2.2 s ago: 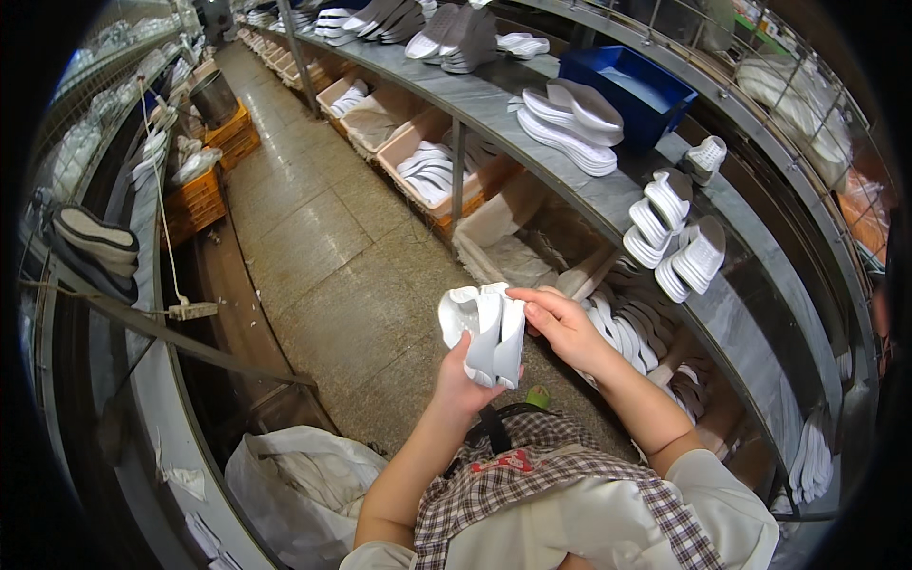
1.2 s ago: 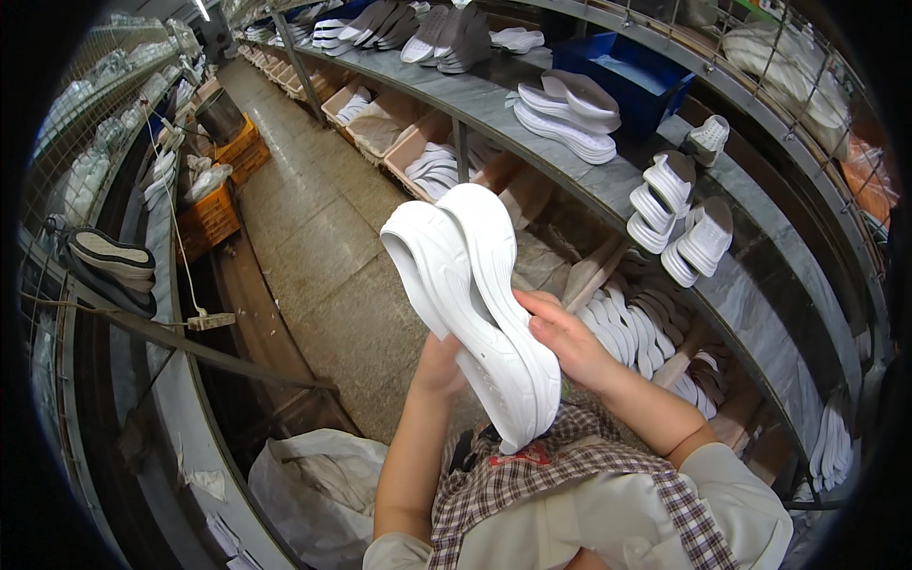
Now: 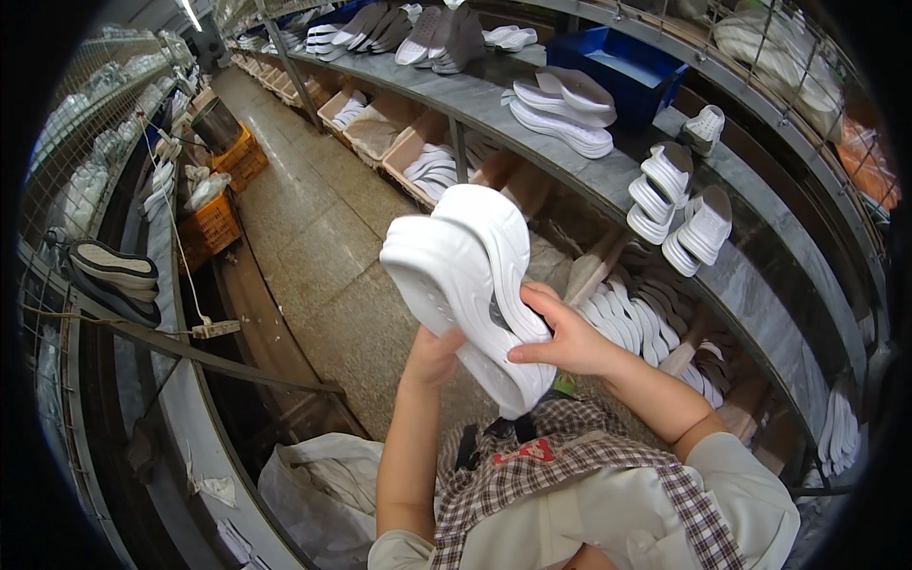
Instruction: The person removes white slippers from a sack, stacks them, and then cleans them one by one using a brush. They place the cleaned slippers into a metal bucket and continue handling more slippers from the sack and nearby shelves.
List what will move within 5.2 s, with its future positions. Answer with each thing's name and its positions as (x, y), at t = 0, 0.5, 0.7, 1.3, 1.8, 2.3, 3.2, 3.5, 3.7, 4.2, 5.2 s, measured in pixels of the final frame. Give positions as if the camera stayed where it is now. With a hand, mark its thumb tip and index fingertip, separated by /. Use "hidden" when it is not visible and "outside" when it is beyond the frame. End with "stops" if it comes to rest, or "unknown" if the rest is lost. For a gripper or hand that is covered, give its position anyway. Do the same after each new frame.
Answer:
white sole with grey tread: (456, 311) (466, 303) (460, 314) (415, 325) (600, 268) (720, 225) (730, 240) stops
white sole with grey tread: (504, 278) (500, 281) (499, 289) (538, 283) (596, 283) (729, 209) (743, 220) stops
white sole with grey tread: (704, 125) (704, 125) (704, 125) (704, 125) (704, 125) hidden hidden hidden hidden hidden (485, 306)
white sole with grey tread: (698, 140) (698, 140) (698, 140) (698, 140) (698, 140) (698, 140) hidden hidden hidden hidden (511, 297)
left hand: (469, 321)/(464, 287) (473, 309)/(468, 283) (475, 308)/(485, 288) (428, 323)/(450, 299) (581, 304)/(554, 251) (621, 158)/(609, 156) (650, 185)/(648, 189) (597, 208)/(591, 203) (523, 255)/(518, 252) (523, 278)/(521, 276) (476, 289)/(503, 279)
right hand: (513, 359)/(504, 294) (532, 331)/(517, 307) (530, 351)/(520, 304) (590, 304)/(543, 280) (596, 309)/(625, 276) (747, 199)/(720, 196) (783, 254)/(780, 259) (753, 174)/(755, 177) (705, 148)/(707, 152) (743, 120)/(729, 118) (513, 255)/(503, 249)

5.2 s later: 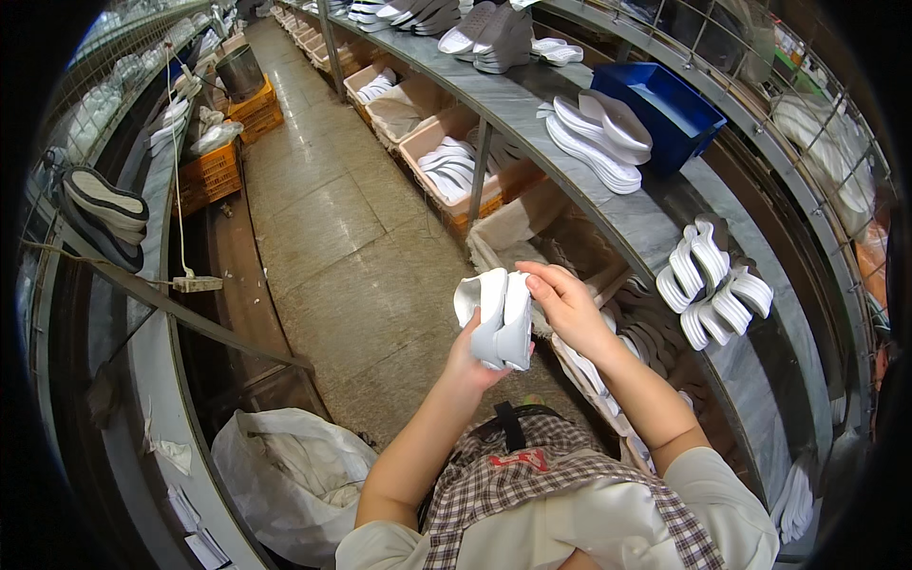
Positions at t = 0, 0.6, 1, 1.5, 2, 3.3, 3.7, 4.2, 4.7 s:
white sole with grey tread: (482, 319) (451, 294) (449, 309) (442, 305) (419, 303) (437, 276) (393, 268) (309, 174) (284, 116)
white sole with grey tread: (514, 319) (508, 270) (504, 299) (509, 280) (548, 270) (722, 228) (722, 228) hidden hidden
left hand: (479, 303)/(509, 298) (472, 299)/(485, 274) (462, 285)/(486, 277) (455, 293)/(480, 283) (409, 315)/(452, 279) (443, 331)/(395, 283) (382, 310)/(367, 283) (296, 215)/(323, 209) (264, 161)/(284, 161)
right hand: (531, 281)/(520, 271) (507, 363)/(508, 291) (543, 319)/(520, 286) (539, 337)/(523, 284) (601, 312)/(549, 266) (533, 314)/(528, 281) (418, 302)/(405, 294) (402, 168)/(409, 193) (353, 67)/(357, 83)

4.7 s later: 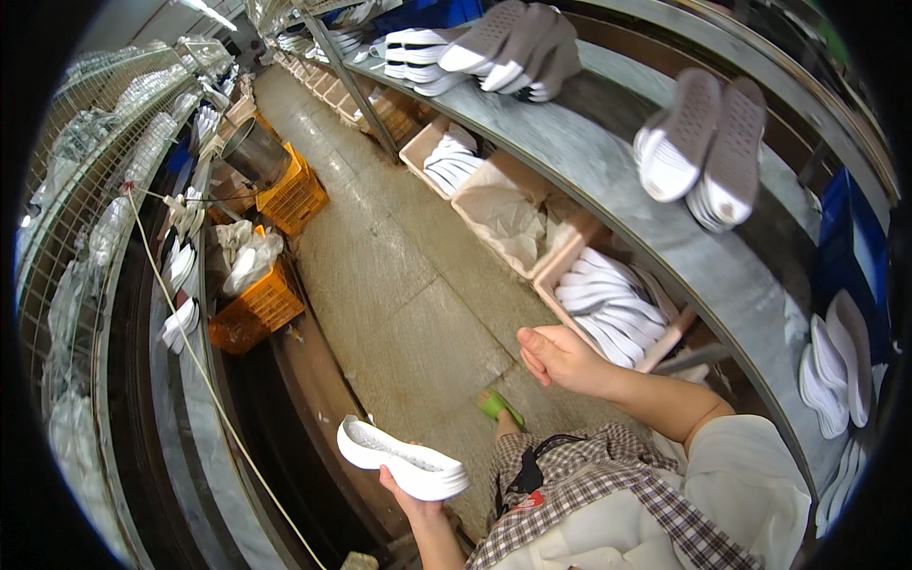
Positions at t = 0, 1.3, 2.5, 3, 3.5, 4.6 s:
white sole with grey tread: (402, 459) (284, 171) (307, 113) (305, 96) stops
small white brush: hidden (397, 66) (399, 38) (310, 89) (307, 97) (307, 83)
left hand: (379, 467)/(407, 443) (278, 168)/(283, 175) (296, 108)/(309, 115) (297, 92)/(302, 98) stops
right hand: (524, 333)/(544, 371) (386, 72)/(394, 71) (400, 35)/(405, 37) (313, 91)/(314, 89) (308, 99)/(311, 98) (312, 87)/(313, 84)

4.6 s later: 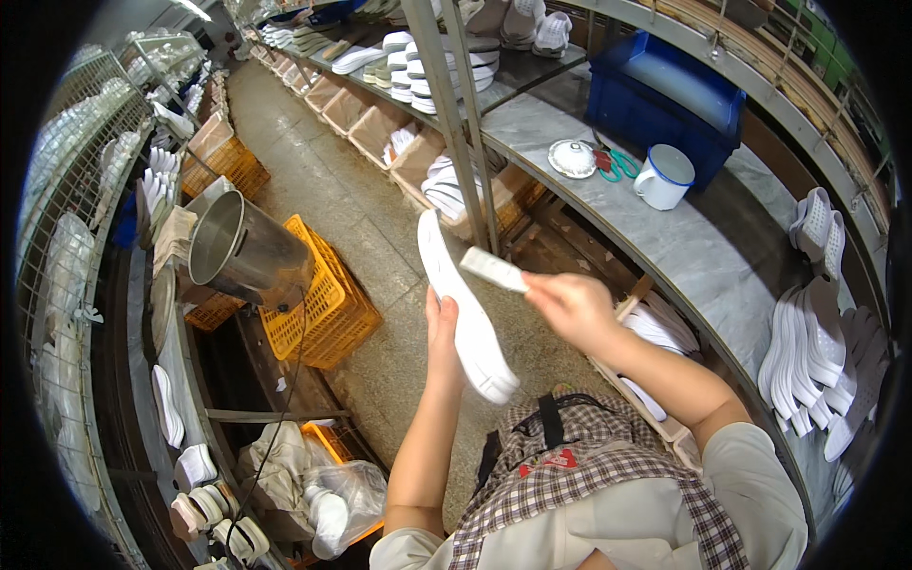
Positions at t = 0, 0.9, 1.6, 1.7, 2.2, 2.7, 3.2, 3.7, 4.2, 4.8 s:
white sole with grey tread: (465, 306) (446, 314) (444, 324) (437, 321) (453, 319) (457, 317) (452, 318) (458, 311) (483, 316) (726, 468)
small white brush: (502, 274) (507, 349) (491, 332) (499, 369) (511, 371) (520, 368) (504, 343) (631, 219) (659, 231) (659, 231)
left hand: (440, 297)/(436, 284) (441, 307)/(415, 288) (422, 317)/(424, 297) (427, 319)/(417, 296) (448, 317)/(418, 293) (454, 316)/(423, 295) (430, 333)/(440, 299) (419, 321)/(473, 293) (442, 328)/(472, 290) (692, 458)/(704, 427)
right hand: (540, 311)/(532, 290) (537, 361)/(528, 346) (530, 367)/(519, 349) (529, 370)/(518, 353) (537, 382)/(525, 367) (546, 380)/(537, 364) (551, 377)/(539, 359) (645, 244)/(641, 238) (636, 302)/(638, 286) (689, 537)/(693, 510)

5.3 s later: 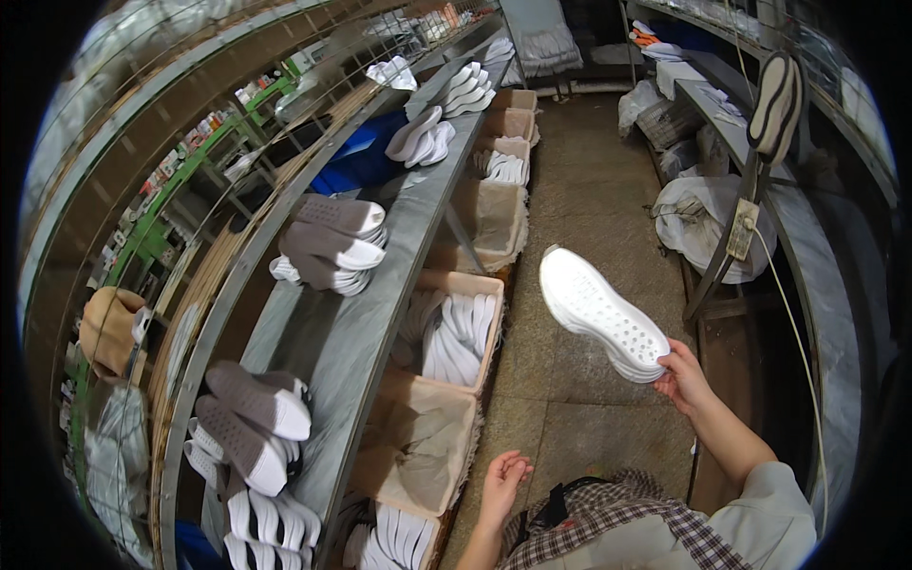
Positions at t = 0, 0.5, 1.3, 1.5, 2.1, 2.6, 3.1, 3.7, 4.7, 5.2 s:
white sole with grey tread: (603, 313) (560, 162) (464, 112) (456, 117) (463, 115) stops
stack of white soles: (331, 254) (331, 254) (331, 254) (331, 254) (331, 270) (330, 268) (356, 272) (394, 270) (479, 301) (517, 319)
left hand: (518, 464)/(516, 455) (509, 320)/(505, 313) (377, 254)/(385, 291) (377, 252)/(383, 293) (357, 287)/(363, 317) (342, 276)/(334, 307) (384, 298)/(371, 320) (457, 295)/(430, 325) (533, 388)/(498, 399) (519, 385)/(513, 381)
right hand: (661, 358)/(656, 342) (612, 189)/(613, 184) (484, 112)/(485, 116) (476, 116)/(479, 122) (531, 184)/(530, 187) (604, 202)/(602, 205) (505, 230)/(500, 237) (412, 282)/(413, 306) (481, 269)/(445, 304) (483, 306)/(499, 332)

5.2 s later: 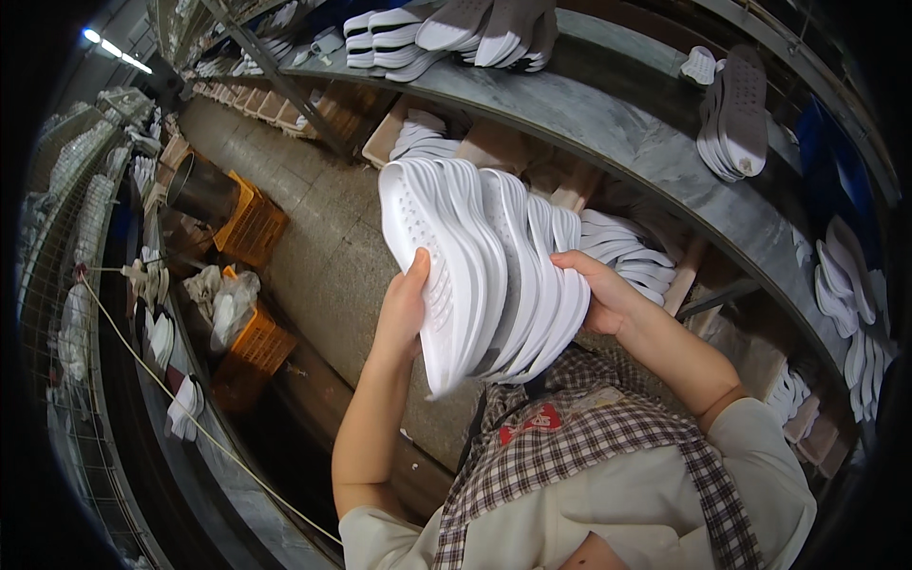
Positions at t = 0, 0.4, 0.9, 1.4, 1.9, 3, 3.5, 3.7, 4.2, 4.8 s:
stack of white soles: (482, 274) (493, 299) (495, 306) (489, 284) (475, 239) (489, 301) (476, 336) (475, 344) (477, 349) (452, 342)
left hand: (420, 252)/(450, 258) (435, 262)/(463, 272) (441, 267)/(467, 271) (440, 289)/(454, 280) (404, 279)/(394, 242) (428, 307)/(436, 280) (447, 373)/(434, 314) (446, 391)/(436, 326) (449, 417)/(427, 338) (453, 368)/(438, 301)
right hand: (554, 254)/(529, 270) (558, 284)/(533, 304) (570, 286)/(543, 306) (555, 284)/(540, 274) (535, 305)/(565, 227) (550, 268)/(524, 252) (540, 350)/(515, 267) (542, 357)/(509, 271) (548, 363)/(513, 275) (523, 347)/(501, 272)

